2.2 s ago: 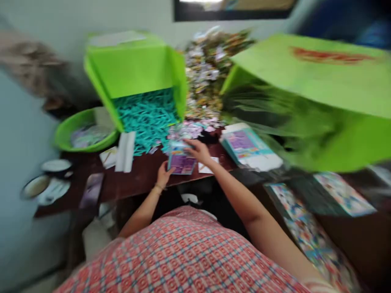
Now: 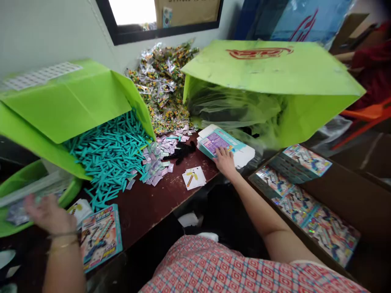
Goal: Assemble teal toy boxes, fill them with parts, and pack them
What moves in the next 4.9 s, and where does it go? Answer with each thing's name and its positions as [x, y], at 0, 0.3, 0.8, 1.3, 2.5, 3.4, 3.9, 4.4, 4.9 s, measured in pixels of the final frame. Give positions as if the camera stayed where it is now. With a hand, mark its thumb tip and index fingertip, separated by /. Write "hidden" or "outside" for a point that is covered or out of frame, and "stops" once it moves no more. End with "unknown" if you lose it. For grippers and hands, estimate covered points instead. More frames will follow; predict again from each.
teal toy box: [221, 144] [223, 144] [158, 180] [155, 198] [161, 228] [162, 230] [161, 234] [160, 237] [153, 197]
right hand: [212, 158]/[211, 150] [232, 141]/[230, 141] [169, 206]/[165, 196] [164, 206]/[169, 180] [159, 195]/[156, 191] [155, 210]/[153, 208] [156, 212]/[153, 211] [161, 219]/[154, 214] [145, 235]/[139, 219]

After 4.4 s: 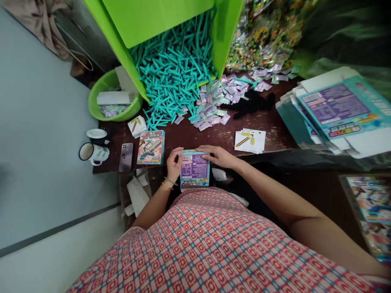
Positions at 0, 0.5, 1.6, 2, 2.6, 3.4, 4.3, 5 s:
teal toy box: [195, 169] [201, 135] [195, 142] [193, 141] [184, 144] [187, 138] [186, 135] [186, 135]
white picture card: [249, 141] [249, 141] [254, 133] [207, 146] hidden hidden hidden hidden
black plastic grid piece: hidden hidden hidden hidden hidden [256, 96] [196, 135] [196, 122]
bag of colourful beads: hidden hidden hidden hidden hidden hidden [279, 48] [188, 129]
left hand: [183, 155]/[184, 154] [164, 135]/[167, 128] [185, 139]/[187, 143] [183, 140]/[187, 143] [170, 147]/[178, 148] [197, 162]/[199, 150] [189, 134]/[188, 129] [187, 124]/[189, 126]
right hand: [200, 158]/[194, 151] [184, 162]/[183, 148] [252, 143]/[245, 142] [218, 148]/[210, 147] [211, 160]/[213, 147] [238, 96]/[238, 96] [262, 46]/[269, 44] [204, 94]/[203, 96]

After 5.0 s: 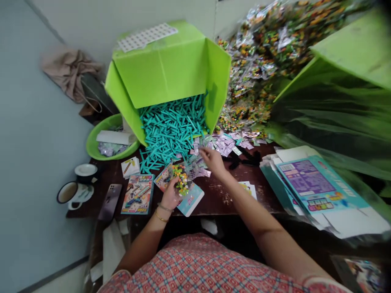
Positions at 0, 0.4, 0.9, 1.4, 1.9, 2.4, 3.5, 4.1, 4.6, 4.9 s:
teal toy box: [182, 190] [182, 190] [182, 190] [182, 190] [174, 192] [175, 204] [175, 201] [177, 199] [145, 187] [136, 190]
black plastic grid piece: [189, 174] [182, 187] [194, 190] [208, 195] [231, 190] hidden hidden hidden hidden hidden
bag of colourful beads: [181, 180] [172, 182] [185, 194] [193, 199] [217, 197] hidden hidden hidden hidden hidden
teal plastic stick: hidden [199, 130] [186, 180] [199, 196] [220, 197] hidden hidden hidden hidden hidden
left hand: [180, 176]/[182, 177] [171, 181]/[172, 180] [187, 185]/[185, 186] [204, 202]/[197, 197] [165, 196]/[167, 193] [166, 184]/[167, 189] [171, 197]/[173, 181] [167, 206]/[171, 199] [142, 214]/[134, 199] [150, 207]/[142, 195]
right hand: [198, 151]/[197, 151] [194, 128]/[195, 128] [188, 201]/[183, 200] [203, 203]/[202, 199] [227, 203]/[229, 187] [173, 207]/[171, 199] [181, 199]/[169, 193] [183, 201]/[174, 193] [196, 183]/[192, 164] [287, 174]/[302, 169]

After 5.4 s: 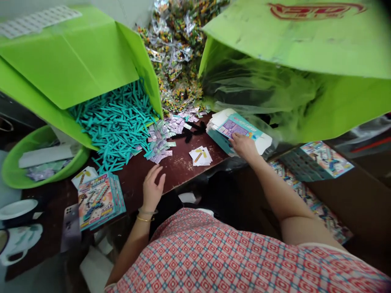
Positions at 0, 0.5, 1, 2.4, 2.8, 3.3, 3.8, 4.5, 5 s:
teal toy box: [240, 132] [154, 173] [151, 188] [158, 209] [148, 196] [155, 173] [150, 168] [139, 180] [141, 178]
white picture card: [200, 156] [200, 156] [200, 156] [200, 156] [200, 156] [200, 156] [203, 157] [138, 177] hidden
left hand: [163, 174]/[163, 167] [148, 176]/[146, 168] [143, 182]/[126, 173] [133, 199]/[141, 199] [117, 193]/[121, 190] [174, 193]/[169, 178] [141, 183]/[146, 174] [121, 191]/[130, 186] [118, 191]/[127, 185]
right hand: [228, 135]/[230, 136] [161, 183]/[154, 171] [160, 178]/[158, 168] [156, 195]/[149, 194] [156, 199]/[150, 184] [193, 163]/[193, 157] [206, 163]/[204, 164] [148, 176]/[138, 179] [174, 148]/[171, 147]

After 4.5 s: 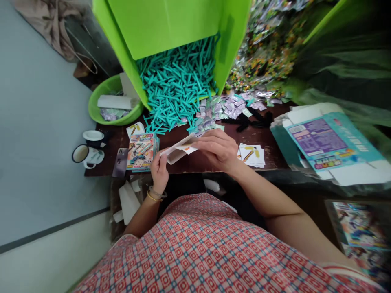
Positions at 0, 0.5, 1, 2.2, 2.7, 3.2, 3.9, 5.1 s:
teal toy box: [179, 150] [182, 149] [188, 147] [182, 148] [182, 148] [182, 148] [183, 146] [186, 150]
black plastic grid piece: hidden hidden [225, 119] [193, 141] [189, 141] [191, 132] [230, 123] hidden
bag of colourful beads: hidden hidden hidden [255, 73] [182, 141] [179, 136] [226, 132] [184, 153]
teal plastic stick: hidden hidden hidden hidden [198, 86] [182, 131] [224, 130] hidden
left hand: [165, 154]/[170, 152] [162, 153]/[169, 150] [179, 157]/[187, 152] [194, 136]/[195, 142] [184, 138]/[183, 138] unknown
right hand: [193, 150]/[183, 149] [220, 130]/[216, 129] [219, 123]/[217, 118] [230, 86]/[231, 91] [196, 79]/[195, 84] [185, 141]/[183, 135] [229, 135]/[231, 130] unknown

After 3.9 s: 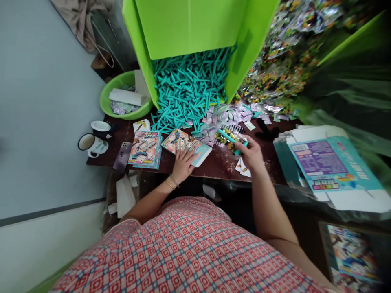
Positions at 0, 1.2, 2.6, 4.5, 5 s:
teal toy box: [186, 147] [188, 151] [196, 156] hidden [142, 148]
teal toy box: [327, 165] [327, 165] [327, 165] [186, 162] [186, 177]
bag of colourful beads: [230, 140] [186, 154] hidden hidden hidden
left hand: [197, 163]/[199, 155] [171, 147]/[176, 139] [188, 162]/[183, 154] unknown

